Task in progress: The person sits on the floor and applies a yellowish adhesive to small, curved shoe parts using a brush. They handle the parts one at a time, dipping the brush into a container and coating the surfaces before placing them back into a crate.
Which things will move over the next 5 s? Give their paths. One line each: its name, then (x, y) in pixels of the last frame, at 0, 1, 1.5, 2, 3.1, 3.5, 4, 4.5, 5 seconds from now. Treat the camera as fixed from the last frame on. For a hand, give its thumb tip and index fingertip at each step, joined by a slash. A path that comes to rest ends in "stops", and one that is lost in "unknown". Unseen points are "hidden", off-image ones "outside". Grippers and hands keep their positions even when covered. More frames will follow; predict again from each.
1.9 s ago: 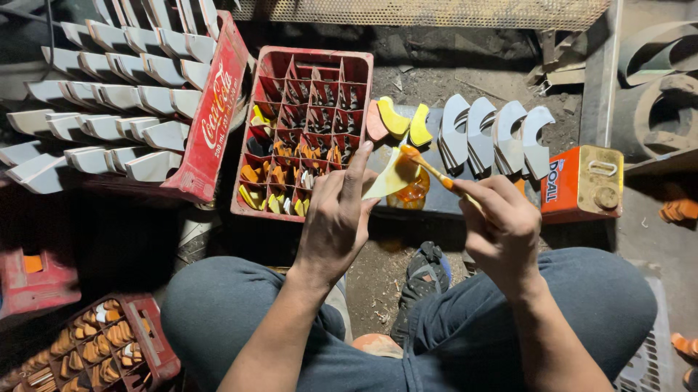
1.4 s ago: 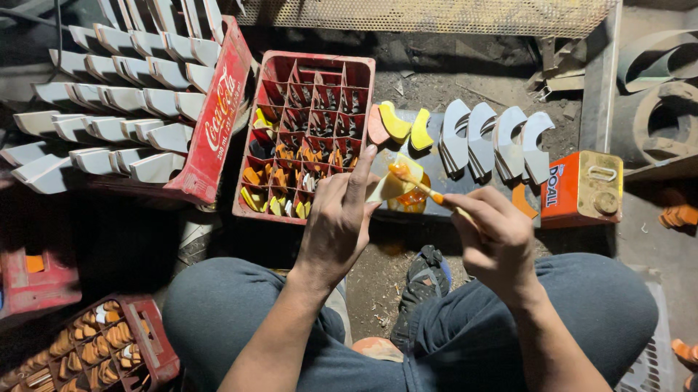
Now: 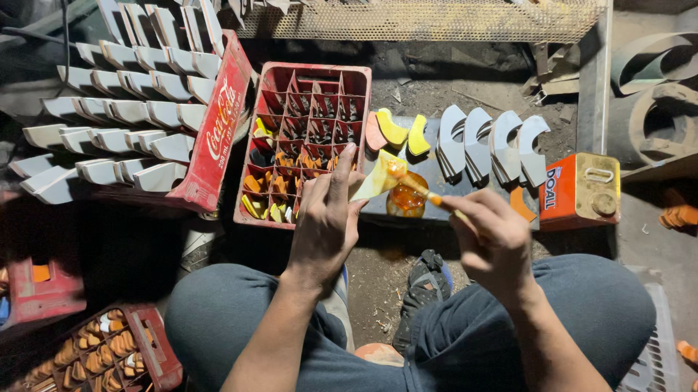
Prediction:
glue-coated brush: (433, 197) (429, 190) (418, 203) (432, 193) (431, 204) (549, 141) (430, 199) (426, 194) (434, 191)
curved yellow shoe part: (375, 180) (381, 179) (383, 179) (379, 183) (379, 182) (401, 190) (381, 176) stops
left hand: (362, 202)/(350, 146) (371, 203)/(340, 146) (371, 204)/(340, 147) (367, 204)/(344, 149) (363, 206)/(347, 147) (382, 215)/(349, 159) (362, 199)/(371, 189) (361, 199)/(365, 194) (359, 197)/(361, 193)
right hand: (458, 215)/(447, 195) (446, 213)/(438, 193) (443, 218)/(434, 199) (454, 211)/(446, 191) (457, 221)/(450, 204) (552, 168)/(557, 166) (448, 218)/(448, 203) (445, 209)/(447, 197) (446, 209)/(449, 196)

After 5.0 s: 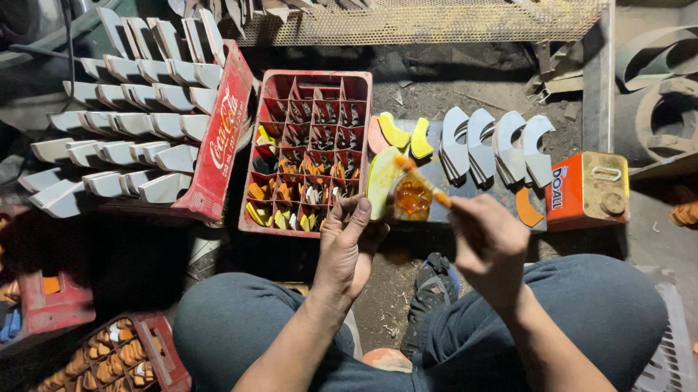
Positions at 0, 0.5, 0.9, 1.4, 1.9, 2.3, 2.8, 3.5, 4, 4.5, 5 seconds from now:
glue-coated brush: (437, 195) (440, 188) (446, 184) (428, 196) (443, 187) (426, 203) (442, 184) (439, 187) (526, 167) (458, 189) (464, 194)
curved yellow shoe part: (381, 181) (375, 180) (378, 181) (386, 186) (386, 184) (381, 183) (384, 185) (377, 185) (376, 176) (390, 198) (411, 233)
left hand: (363, 203)/(364, 199) (359, 206)/(361, 200) (362, 204)/(366, 199) (369, 207)/(370, 202) (367, 205)/(366, 201) (364, 203)/(363, 198) (367, 210)/(368, 206) (362, 207)/(364, 202) (374, 209)/(354, 182) (408, 230)/(410, 190) (390, 258)/(419, 204)
right hand: (451, 212)/(453, 200) (453, 209)/(454, 198) (455, 206)/(456, 195) (444, 211)/(446, 199) (455, 206)/(457, 194) (445, 214)/(448, 203) (451, 205)/(454, 194) (458, 200)/(458, 194) (505, 184)/(492, 183) (426, 216)/(424, 222) (446, 234)/(443, 237)

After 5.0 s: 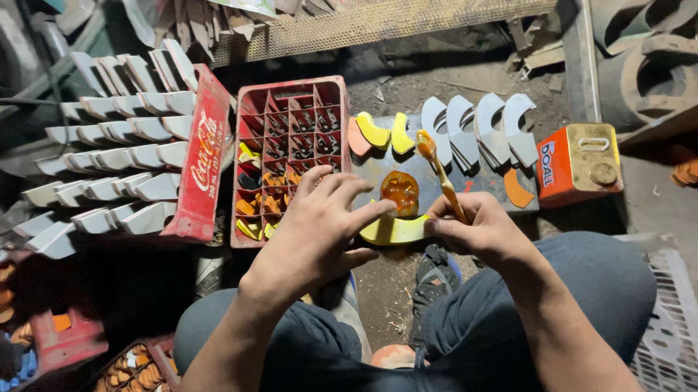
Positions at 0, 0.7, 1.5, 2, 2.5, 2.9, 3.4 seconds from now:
glue-coated brush: (446, 185) (409, 193) (407, 198) (398, 206) (406, 195) (418, 185) (412, 194)
curved yellow shoe part: (395, 231) (351, 194) stops
left hand: (374, 259)/(393, 203) (349, 214)/(335, 198) (353, 217)/(338, 195) (352, 216)/(342, 191) (355, 218)/(343, 188) (353, 217)/(343, 182) (350, 214)/(340, 190)
right hand: (433, 227)/(431, 231) (419, 210)/(419, 200) (415, 213)/(414, 207) (411, 221)/(412, 214) (416, 212)/(415, 205) (423, 199)/(425, 198) (426, 207)/(426, 204)

